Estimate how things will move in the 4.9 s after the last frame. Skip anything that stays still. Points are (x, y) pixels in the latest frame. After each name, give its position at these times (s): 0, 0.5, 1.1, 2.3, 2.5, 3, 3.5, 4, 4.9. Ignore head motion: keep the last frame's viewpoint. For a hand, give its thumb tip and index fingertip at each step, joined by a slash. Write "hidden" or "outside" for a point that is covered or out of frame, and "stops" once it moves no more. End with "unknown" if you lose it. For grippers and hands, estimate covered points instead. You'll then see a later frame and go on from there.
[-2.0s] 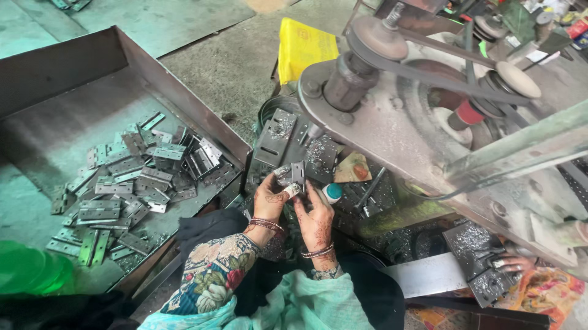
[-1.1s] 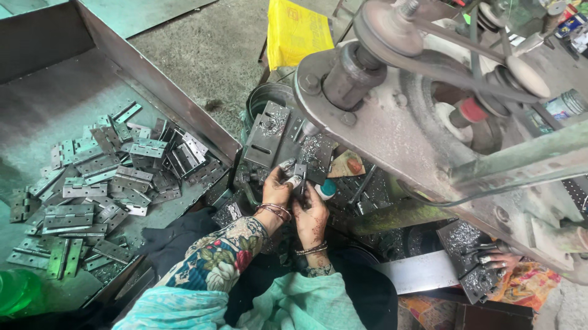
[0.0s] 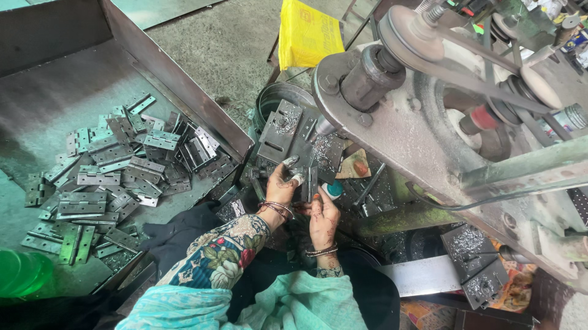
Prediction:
steel butt hinge: (311, 182) (300, 159) (301, 148) (303, 143) (304, 140) (302, 136) (293, 162) (316, 162) (304, 143)
drill press feed lever: hidden hidden (291, 217) (288, 236) (290, 229) (288, 228) (291, 224) (296, 236) (283, 242)
left hand: (300, 180)/(296, 159) (286, 162)/(276, 144) (291, 158)/(293, 151) (293, 157)/(296, 151) (297, 153)/(300, 144) (295, 153)/(297, 144) (285, 183)/(285, 179) (295, 168)/(296, 153) (292, 159)/(294, 151)
right hand: (315, 197)/(314, 184) (312, 180)/(308, 174) (290, 234)/(300, 209) (283, 253)/(295, 225) (288, 250)/(297, 226) (284, 246)/(294, 222) (286, 240)/(297, 219) (322, 174)/(329, 168) (279, 251)/(294, 229)

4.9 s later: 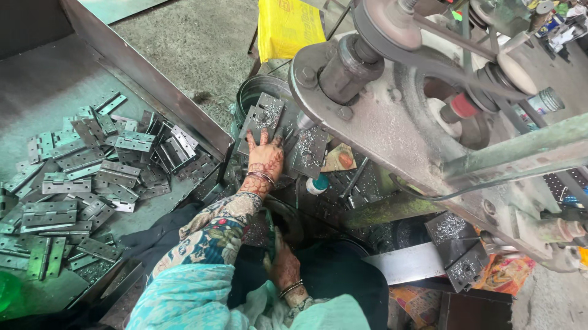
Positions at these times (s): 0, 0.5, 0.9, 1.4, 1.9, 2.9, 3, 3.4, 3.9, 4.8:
steel butt hinge: (289, 139) (295, 133) (290, 132) (295, 126) (294, 122) hidden hidden hidden hidden hidden
steel butt hinge: (97, 250) (97, 250) (97, 250) (97, 250) (97, 250) (107, 234) (108, 238) (118, 231) (117, 226) (285, 146)
drill press feed lever: (271, 240) (274, 238) (278, 226) (274, 233) (275, 237) (281, 208) (282, 209) (284, 209) (284, 211) (275, 214)
left hand: (277, 156)/(280, 147) (284, 143)/(288, 136) (282, 152)/(284, 143) (287, 144)/(287, 136) (287, 145)/(286, 142) (144, 241)/(138, 220) (138, 244)/(137, 223) (131, 234)/(136, 219) (133, 231)/(134, 216) (271, 156)/(282, 145)
right hand: (267, 249)/(282, 226) (271, 249)/(285, 225) (276, 245)/(286, 218) (270, 250)/(283, 220) (269, 246)/(282, 219) (285, 220)/(294, 200) (285, 220)/(294, 199) (287, 221)/(294, 200) (284, 223)/(292, 202) (271, 229)/(280, 209)

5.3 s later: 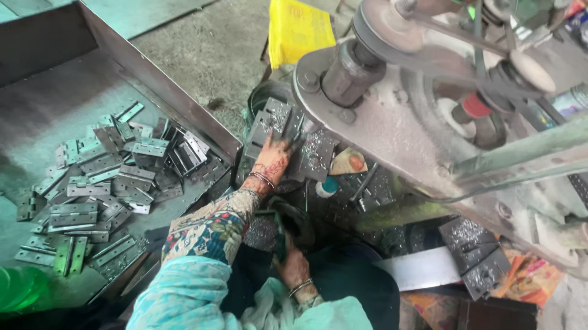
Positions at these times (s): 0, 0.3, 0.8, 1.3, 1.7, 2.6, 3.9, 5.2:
steel butt hinge: (293, 139) (294, 135) (290, 137) (293, 135) (281, 163) (288, 165) (290, 138) hidden
drill press feed lever: (279, 240) (282, 227) (281, 230) (276, 246) (282, 222) (287, 234) (275, 248) (293, 222)
left hand: (283, 159)/(294, 149) (284, 152)/(288, 147) (284, 156)/(286, 148) (287, 152)/(290, 145) (273, 187)/(273, 184) (271, 165)/(274, 145) (282, 151)/(288, 140) (147, 227)/(144, 212)
right hand: (271, 263)/(286, 235) (281, 247)/(291, 225) (280, 250)/(290, 228) (272, 259)/(284, 233) (279, 239)/(288, 218) (301, 182)/(302, 168) (268, 261)/(281, 234) (294, 235)/(300, 214)

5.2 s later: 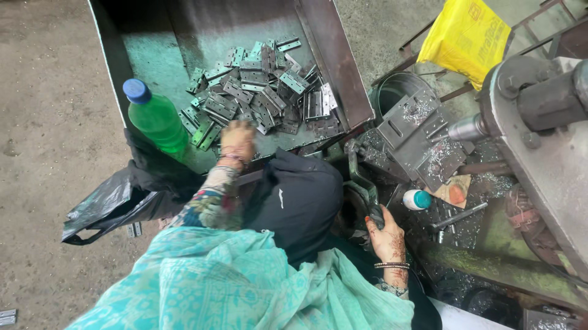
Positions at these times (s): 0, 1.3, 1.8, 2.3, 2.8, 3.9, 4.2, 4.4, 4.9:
steel butt hinge: (206, 135) (437, 151) (436, 142) (434, 135) (432, 130) stops
drill press feed lever: (373, 206) (364, 204) (364, 202) (350, 215) (343, 218) (357, 208) (348, 216) (363, 206) (352, 215)
left hand: (248, 142)/(252, 128) (380, 153)/(387, 146) (389, 152)/(387, 150) (388, 147)/(398, 140) (391, 146)/(394, 142) (395, 145)/(397, 138) (396, 144)/(401, 134) (397, 145)/(398, 143) (401, 144)/(407, 134)
right hand: (366, 218)/(380, 204) (351, 215)/(367, 199) (349, 214)/(367, 197) (332, 231)/(354, 214) (330, 229)/(356, 210) (341, 223)/(360, 210) (332, 226)/(352, 212) (349, 222)/(365, 206) (340, 224)/(363, 207)

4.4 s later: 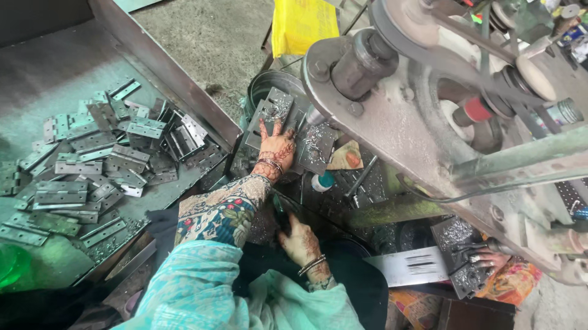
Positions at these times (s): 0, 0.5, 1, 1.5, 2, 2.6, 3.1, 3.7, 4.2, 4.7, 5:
steel butt hinge: (299, 126) (299, 128) (310, 118) (290, 156) (289, 156) (296, 153) (294, 140) (298, 133) (298, 131) (302, 120) hidden
drill press feed lever: (282, 216) (277, 229) (281, 230) (281, 218) (288, 221) (288, 221) (279, 223) (281, 223) (279, 226) (277, 232) (285, 214)
left hand: (288, 147)/(290, 144) (291, 145)/(294, 133) (302, 139)/(303, 129) (277, 177)/(277, 173) (279, 172)/(283, 156) (283, 159)/(286, 143) (285, 150)/(289, 143) (287, 146)/(290, 142) (288, 150)/(290, 142) (296, 139)/(297, 132) (239, 133)/(236, 114)
right hand: (280, 235)/(288, 213) (273, 241)/(287, 214) (271, 245)/(286, 221) (276, 233)/(286, 212) (292, 208)/(303, 193) (293, 178)/(295, 161) (275, 241)/(287, 218) (279, 242)/(289, 219) (275, 245)/(287, 218) (269, 250)/(283, 225) (284, 229)/(294, 209)

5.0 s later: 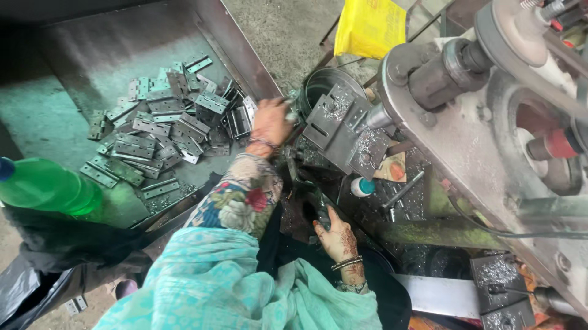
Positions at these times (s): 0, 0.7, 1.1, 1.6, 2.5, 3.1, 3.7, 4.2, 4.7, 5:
steel butt hinge: (241, 120) (237, 114) (336, 147) (346, 142) (352, 128) hidden hidden (340, 135) (351, 132) (350, 128)
drill press feed lever: (321, 210) (321, 209) (319, 213) (319, 212) (308, 230) (308, 239) (306, 224) (305, 211) (310, 215) (307, 227)
left hand: (289, 121)/(290, 102) (239, 125)/(235, 109) (318, 157)/(327, 142) (323, 158)/(323, 154) (329, 149)/(330, 147) (324, 150)/(333, 137) (247, 127)/(252, 111) (318, 141)/(325, 128) (322, 145)/(334, 134) (322, 149)/(323, 145)
right hand: (315, 224)/(328, 206) (313, 225)/(326, 204) (308, 226)/(321, 207) (307, 224)/(320, 206) (295, 241)/(312, 218) (297, 243)/(319, 220) (310, 228)/(333, 217) (290, 228)/(306, 213) (296, 231)/(313, 212) (292, 236)/(311, 214)

